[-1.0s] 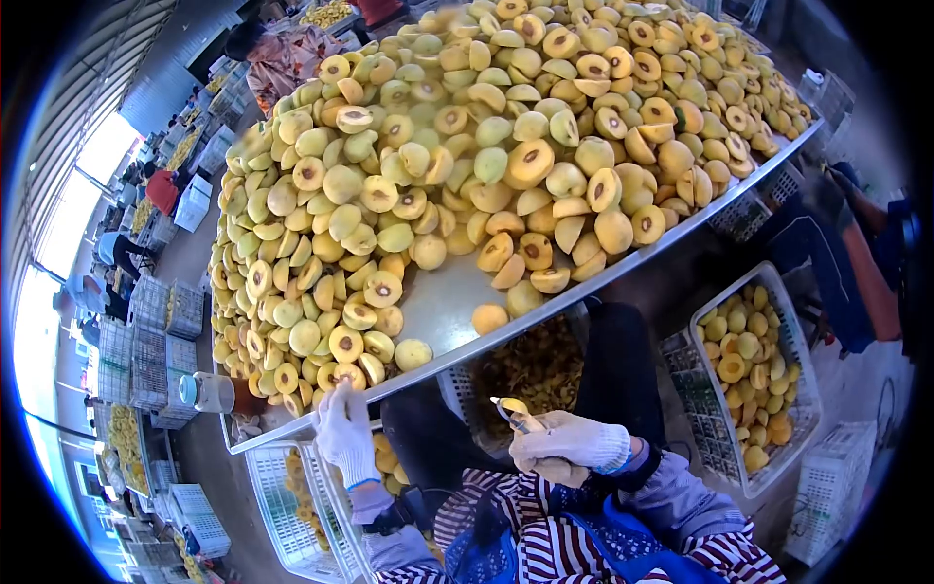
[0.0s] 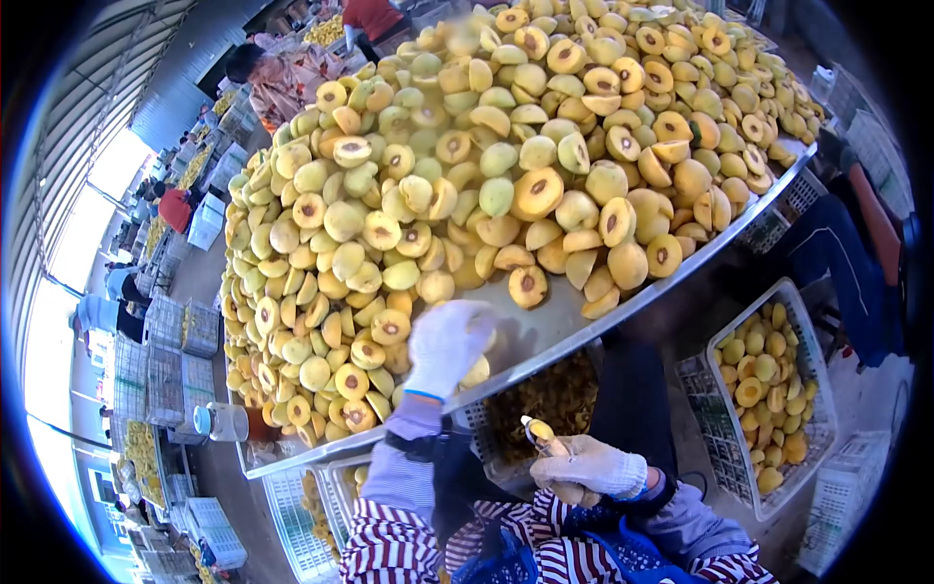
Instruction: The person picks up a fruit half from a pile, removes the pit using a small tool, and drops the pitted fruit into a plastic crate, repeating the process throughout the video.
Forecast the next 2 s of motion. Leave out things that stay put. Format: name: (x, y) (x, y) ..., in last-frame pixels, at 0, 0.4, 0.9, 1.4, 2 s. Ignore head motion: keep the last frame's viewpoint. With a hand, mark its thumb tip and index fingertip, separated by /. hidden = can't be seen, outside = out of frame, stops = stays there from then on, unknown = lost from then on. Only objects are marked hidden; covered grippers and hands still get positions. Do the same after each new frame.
small metal pitting tool: (543, 437) (562, 424) (535, 444) (521, 465) (524, 479)
yellow peach half: (527, 286) (527, 285) (469, 384) (483, 448) (515, 457)
left hand: (491, 323)/(486, 310) (544, 296)/(520, 281) (452, 387)/(464, 342) (438, 429)/(476, 396) (488, 427)/(513, 417)
right hand: (536, 469)/(551, 483) (550, 455)/(562, 467) (525, 474)/(543, 454) (498, 488)/(514, 468) (502, 502)/(518, 508)

